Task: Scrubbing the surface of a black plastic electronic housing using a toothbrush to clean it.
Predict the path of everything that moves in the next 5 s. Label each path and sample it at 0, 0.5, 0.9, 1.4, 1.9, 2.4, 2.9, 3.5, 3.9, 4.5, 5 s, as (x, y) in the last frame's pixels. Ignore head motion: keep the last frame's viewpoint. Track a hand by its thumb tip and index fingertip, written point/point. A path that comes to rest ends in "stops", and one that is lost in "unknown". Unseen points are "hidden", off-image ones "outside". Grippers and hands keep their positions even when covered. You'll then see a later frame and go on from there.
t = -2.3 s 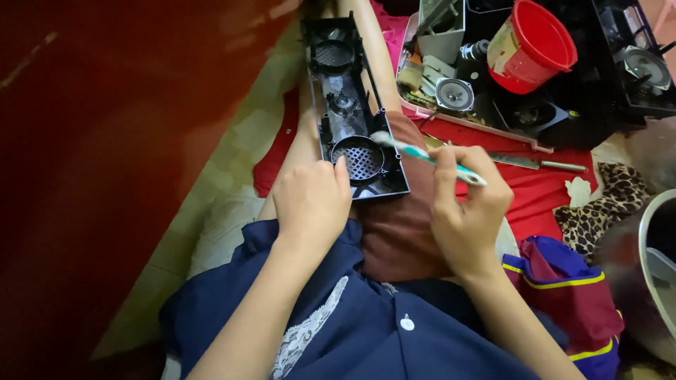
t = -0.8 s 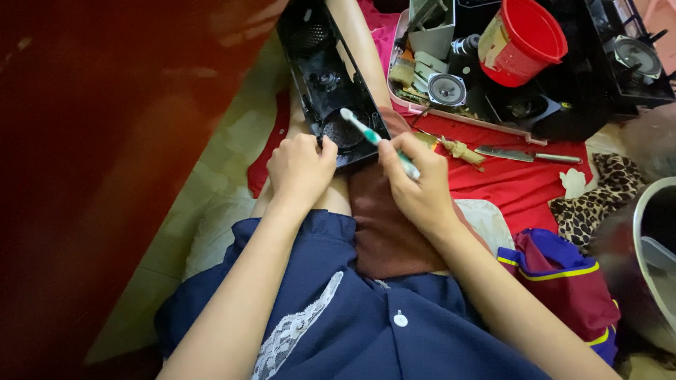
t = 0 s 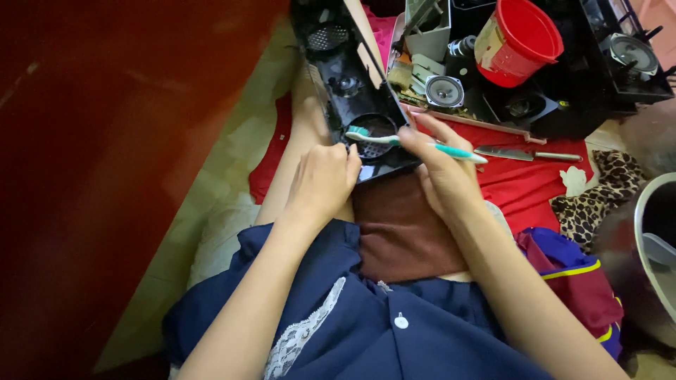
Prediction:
black plastic speaker housing: (346, 84) (430, 59) (451, 57) (450, 55) (452, 56) (439, 56) (420, 63) (375, 82) (426, 70) (374, 81) (352, 101)
teal and white toothbrush: (416, 144) (494, 143) (508, 144) (507, 141) (510, 143) (498, 141) (489, 146) (448, 157) (469, 155) (427, 151) (438, 136)
brown cloth: (401, 232) (401, 232) (439, 210) (432, 196) (429, 204) (411, 171) (377, 199) (353, 208) (367, 201) (304, 205) (304, 205)
left hand: (353, 149)/(339, 172) (367, 157)/(366, 166) (399, 188)/(385, 186) (360, 124)/(367, 131) (356, 228)/(358, 199) (364, 101)/(396, 80) (296, 133)/(287, 113) (259, 150)/(250, 145) (362, 148)/(349, 122) (344, 90)/(339, 91) (480, 260)/(467, 256)
right hand: (398, 133)/(416, 110) (482, 137)/(498, 110) (498, 138)/(523, 113) (497, 137)/(524, 109) (497, 137)/(525, 111) (492, 141)/(506, 108) (476, 141)/(504, 112) (445, 152)/(453, 138) (469, 146)/(474, 135) (409, 141)/(434, 112) (417, 135)/(421, 113)

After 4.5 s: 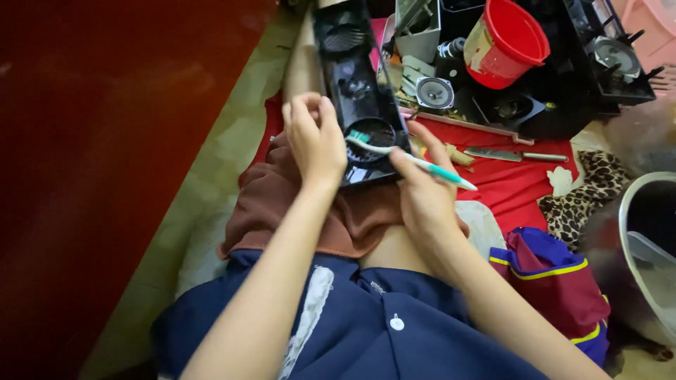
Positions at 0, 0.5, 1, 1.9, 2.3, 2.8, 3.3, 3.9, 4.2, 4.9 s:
black plastic speaker housing: (357, 90) (336, 109) (342, 114) (342, 114) (342, 114) (342, 114) (342, 114) (342, 114) (318, 110) (332, 106)
teal and white toothbrush: (410, 158) (420, 144) (425, 172) (425, 172) (425, 172) (425, 172) (425, 172) (370, 157) (383, 152) (373, 174)
left hand: (325, 100)/(321, 101) (462, 267)/(450, 263) (488, 294)/(471, 296) (496, 207)/(505, 193) (498, 203)/(502, 189) (430, 167)/(432, 161) (429, 211)/(419, 207) (388, 221)/(387, 205) (340, 183)/(339, 207) (335, 191)/(342, 216)
right hand: (391, 150)/(414, 121) (398, 144)/(402, 122) (419, 208)/(435, 143) (487, 254)/(489, 245) (471, 252)/(480, 231) (429, 213)/(431, 198) (433, 185)/(430, 180) (370, 179)/(371, 162) (398, 145)/(391, 150) (382, 173)/(370, 178)

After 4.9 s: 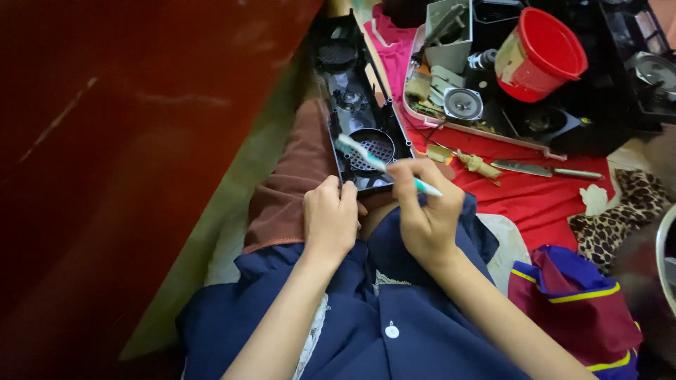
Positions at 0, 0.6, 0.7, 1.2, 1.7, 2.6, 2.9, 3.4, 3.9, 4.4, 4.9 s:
black plastic speaker housing: (354, 103) (344, 109) (339, 107) (341, 110) (341, 106) (335, 100) (335, 101) (334, 102) (337, 102) (361, 144) (356, 151)
teal and white toothbrush: (388, 168) (389, 130) (356, 125) (368, 145) (361, 133) (363, 130) (364, 133) (366, 124) (370, 131) (387, 154) (363, 119)
left hand: (350, 185)/(358, 211) (342, 191)/(346, 209) (342, 192)/(345, 209) (348, 197)/(350, 214) (349, 196)/(351, 214) (349, 194)/(351, 210) (348, 195)/(350, 211) (348, 195)/(350, 211) (351, 186)/(346, 200) (331, 167)/(320, 164) (343, 171)/(340, 172)
right hand: (396, 167)/(385, 172) (397, 126)/(384, 135) (355, 125)/(354, 126) (366, 130)/(365, 149) (367, 122)/(361, 138) (349, 131)/(357, 141) (351, 127)/(364, 146) (353, 126)/(359, 135) (370, 120)/(363, 147) (378, 167)/(370, 162) (355, 119)/(353, 125)

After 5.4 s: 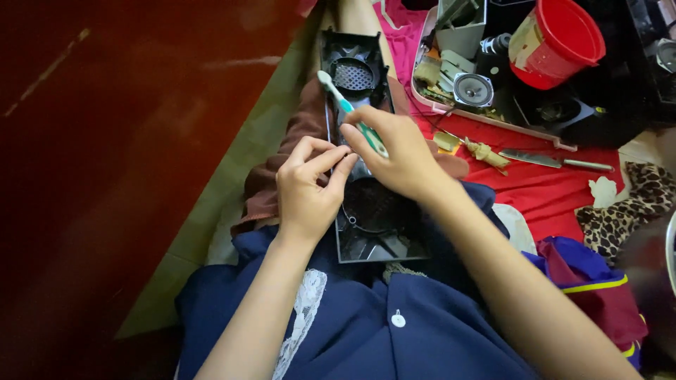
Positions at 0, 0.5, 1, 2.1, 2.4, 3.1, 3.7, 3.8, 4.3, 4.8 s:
teal and white toothbrush: (353, 115) (362, 62) (358, 66) (363, 52) (368, 64) (361, 84) (381, 62) (365, 71) (377, 58) (393, 55)
right hand: (346, 131)/(342, 126) (353, 61)/(347, 71) (358, 59)/(352, 53) (361, 44)/(355, 57) (371, 57)/(363, 63) (363, 84)/(361, 82) (385, 61)/(379, 61) (367, 70)/(360, 72) (381, 57)/(379, 57) (400, 54)/(399, 46)

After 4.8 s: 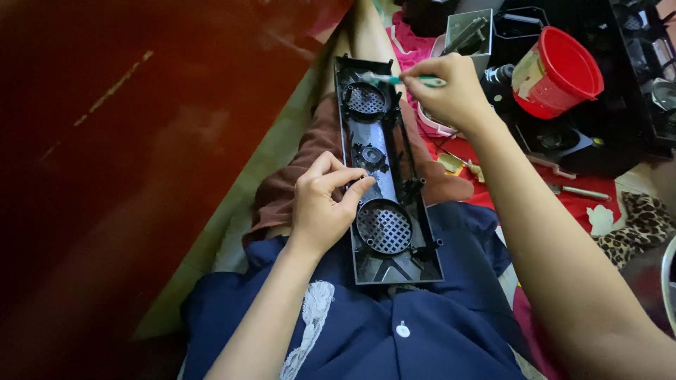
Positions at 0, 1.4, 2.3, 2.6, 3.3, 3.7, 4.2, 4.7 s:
black plastic speaker housing: (375, 160) (377, 164) (380, 163) (379, 162) (375, 160) (371, 139) stops
teal and white toothbrush: (401, 80) (394, 57) (384, 85) (389, 91) (411, 89) (405, 118) (411, 129) (417, 132)
left hand: (368, 181)/(367, 176) (370, 183)/(367, 178) (374, 181)/(370, 176) (373, 181)/(369, 176) (370, 176)/(365, 174) (370, 147)/(362, 147) (370, 151)/(356, 147) (358, 149)/(358, 156)
right hand: (408, 80)/(407, 73) (397, 51)/(395, 57) (376, 84)/(382, 84) (393, 99)/(392, 91) (415, 94)/(418, 92) (406, 124)/(404, 118) (413, 134)/(410, 131) (445, 115)/(422, 129)

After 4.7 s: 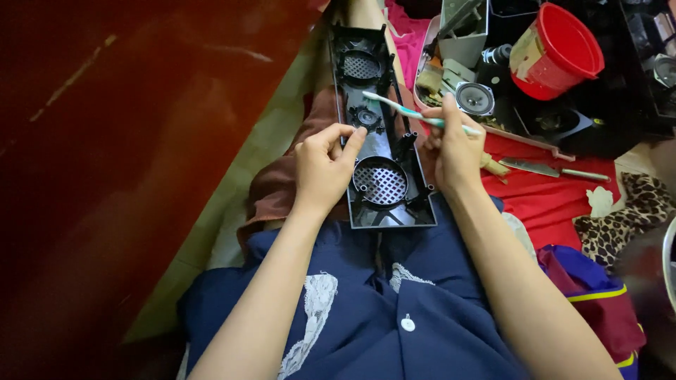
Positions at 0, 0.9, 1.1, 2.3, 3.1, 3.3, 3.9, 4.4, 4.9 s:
teal and white toothbrush: (420, 116) (411, 101) (409, 105) (410, 102) (408, 98) (402, 104) (405, 104) (408, 103) (409, 110)
left hand: (361, 134)/(360, 141) (359, 133)/(360, 141) (360, 135)/(361, 142) (365, 132)/(364, 136) (366, 131)/(363, 135) (370, 131)/(367, 133) (376, 134)/(375, 135) (373, 134)/(371, 134) (368, 133)/(368, 137)
right hand: (450, 97)/(425, 113) (433, 102)/(429, 98) (446, 100)/(435, 97) (448, 97)/(429, 96) (445, 94)/(426, 94) (445, 95)/(426, 96) (443, 97)/(426, 97) (446, 96)/(430, 95) (443, 95)/(423, 102)

